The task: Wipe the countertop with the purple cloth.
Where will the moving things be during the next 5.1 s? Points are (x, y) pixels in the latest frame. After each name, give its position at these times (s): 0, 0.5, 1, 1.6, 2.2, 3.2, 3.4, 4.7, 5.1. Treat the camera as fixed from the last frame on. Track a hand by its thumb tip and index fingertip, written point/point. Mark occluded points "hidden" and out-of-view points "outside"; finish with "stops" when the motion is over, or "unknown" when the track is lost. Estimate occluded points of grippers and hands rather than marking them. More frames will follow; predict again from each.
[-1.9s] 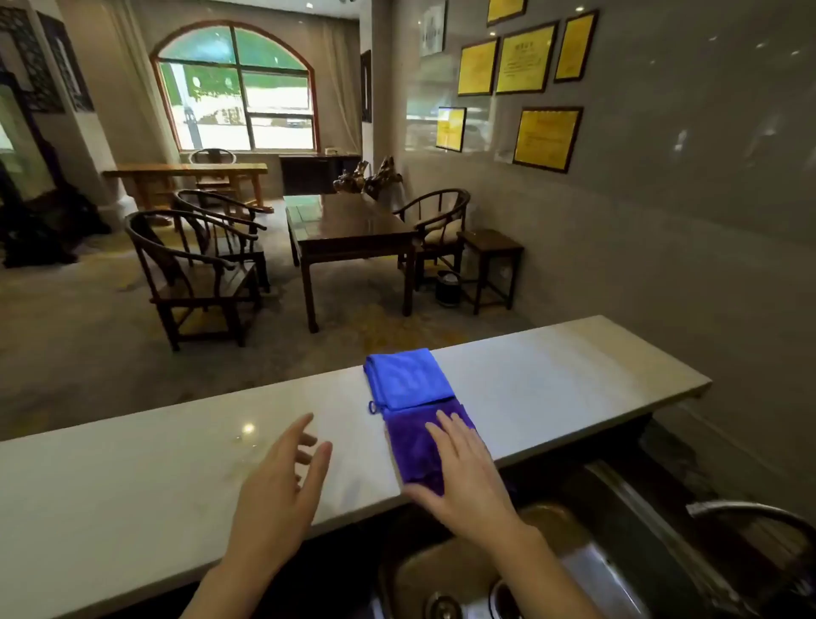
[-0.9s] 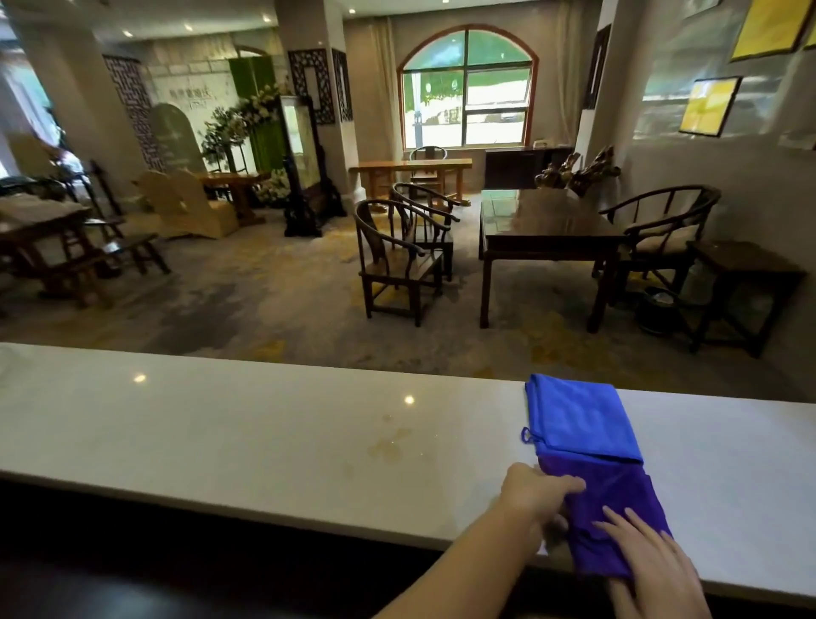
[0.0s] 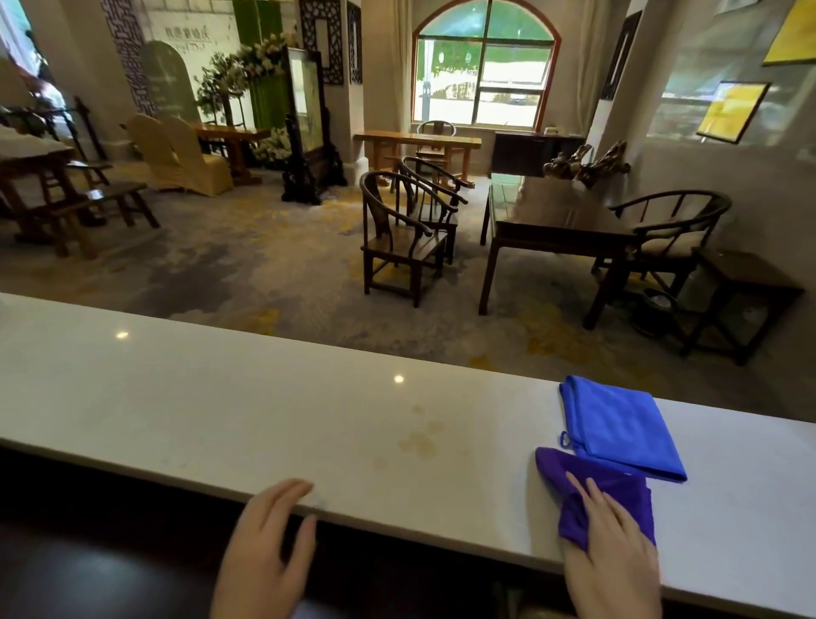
purple cloth: (599, 498) (558, 491) (413, 426) (263, 421) (391, 478) (494, 425) (437, 404) (294, 449) (410, 467)
left hand: (311, 509)/(309, 488) (217, 522)/(221, 480) (198, 548)/(217, 493) (182, 554)/(211, 488) (195, 547)/(233, 473) (206, 533)/(233, 459) (201, 539)/(215, 492) (191, 543)/(214, 488) (200, 547)/(212, 494)
right hand: (560, 526)/(578, 460) (507, 488)/(532, 452) (375, 428)/(398, 398) (229, 462)/(236, 410) (378, 526)/(366, 461) (456, 423)/(474, 390) (401, 406)/(418, 373) (280, 499)/(272, 435) (398, 515)/(390, 449)

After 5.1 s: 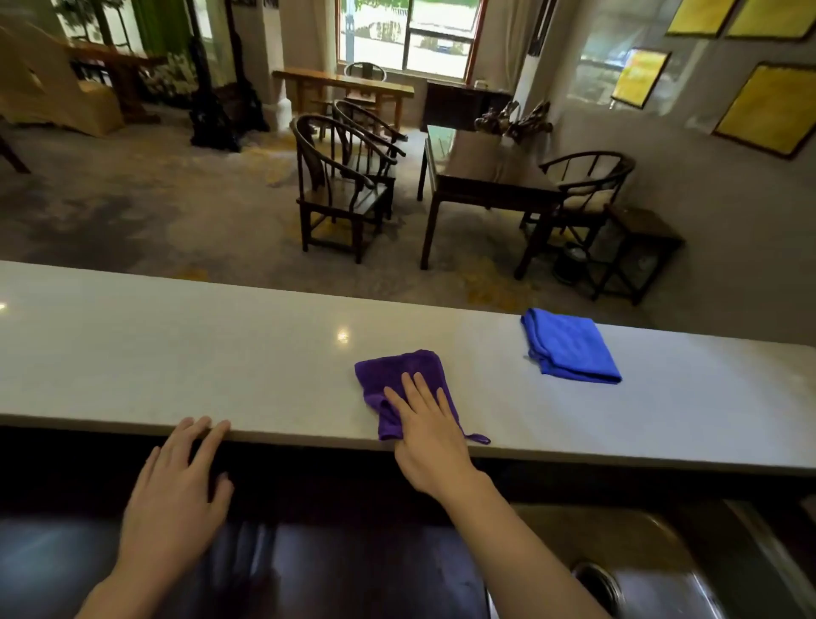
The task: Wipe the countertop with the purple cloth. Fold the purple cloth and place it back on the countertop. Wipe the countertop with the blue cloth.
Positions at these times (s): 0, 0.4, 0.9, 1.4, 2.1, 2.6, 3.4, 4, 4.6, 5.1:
purple cloth: (408, 392) (475, 394) (511, 413) (604, 435) (596, 428) stops
blue cloth: (570, 346) (570, 346) (570, 346) (570, 346) (570, 346) (571, 346) (595, 372) (569, 388) (502, 406) (343, 394)
left hand: (223, 481)/(218, 437) (235, 475)/(219, 437) (497, 426)/(456, 352) (586, 388)/(577, 387) (576, 369)/(529, 347) (559, 329)/(541, 333) (564, 344)/(556, 341) (437, 396)/(438, 385) (243, 457)/(240, 430) (217, 485)/(231, 432)
right hand: (402, 433)/(389, 379) (468, 432)/(456, 382) (535, 381)/(514, 382) (637, 388)/(628, 399) (622, 362)/(630, 377) (598, 337)/(607, 345) (628, 342)/(589, 349) (587, 365)/(584, 378) (481, 428)/(490, 380) (304, 412)/(322, 367)

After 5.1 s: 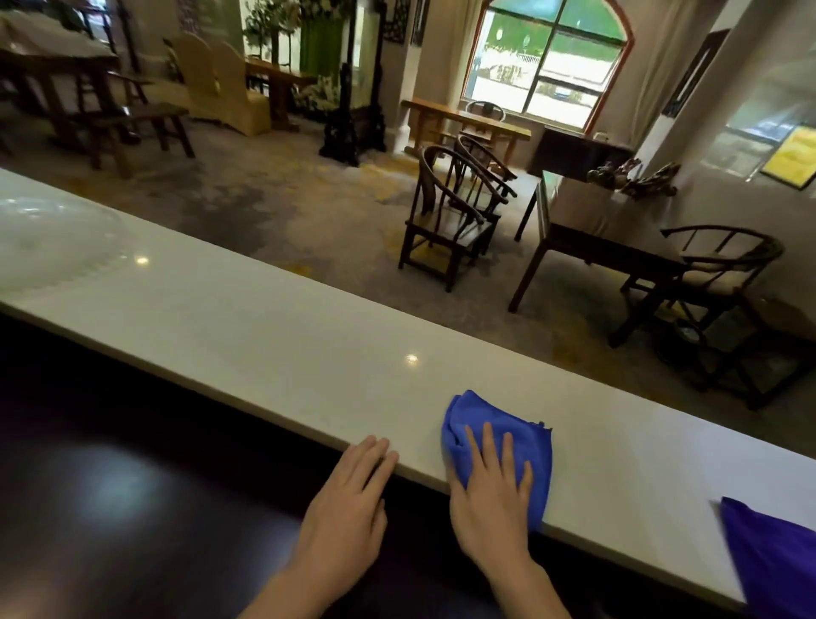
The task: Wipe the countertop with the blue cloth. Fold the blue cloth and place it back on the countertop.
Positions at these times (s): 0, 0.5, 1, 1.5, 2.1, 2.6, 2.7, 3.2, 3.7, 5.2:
blue cloth: (498, 453) (376, 419) (376, 377) (413, 354) (584, 407) (655, 445) (655, 445) (598, 434) (433, 400) (805, 567)
left hand: (373, 515)/(390, 463) (350, 519)/(360, 460) (349, 503)/(355, 455) (352, 496)/(360, 450) unknown
right hand: (457, 461)/(480, 418) (334, 437)/(340, 397) (335, 376)/(346, 347) (386, 351)/(392, 327) (554, 395)/(564, 373) (622, 427)/(631, 407) (619, 427)/(628, 408) (546, 417)/(553, 398) (380, 402)/(391, 371) outside/(813, 536)

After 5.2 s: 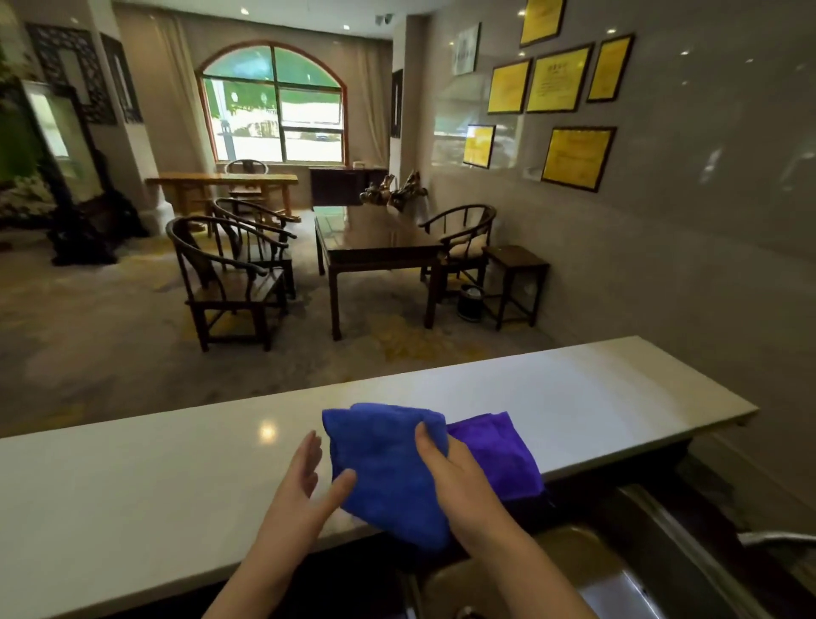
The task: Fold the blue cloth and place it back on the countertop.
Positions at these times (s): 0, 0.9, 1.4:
blue cloth: (390, 470) (450, 384) (445, 393)
left hand: (362, 468)/(327, 429) (424, 366)/(424, 375) (424, 381)/(411, 383)
right hand: (410, 427)/(399, 441) (476, 364)/(481, 378) (469, 378)/(479, 384)

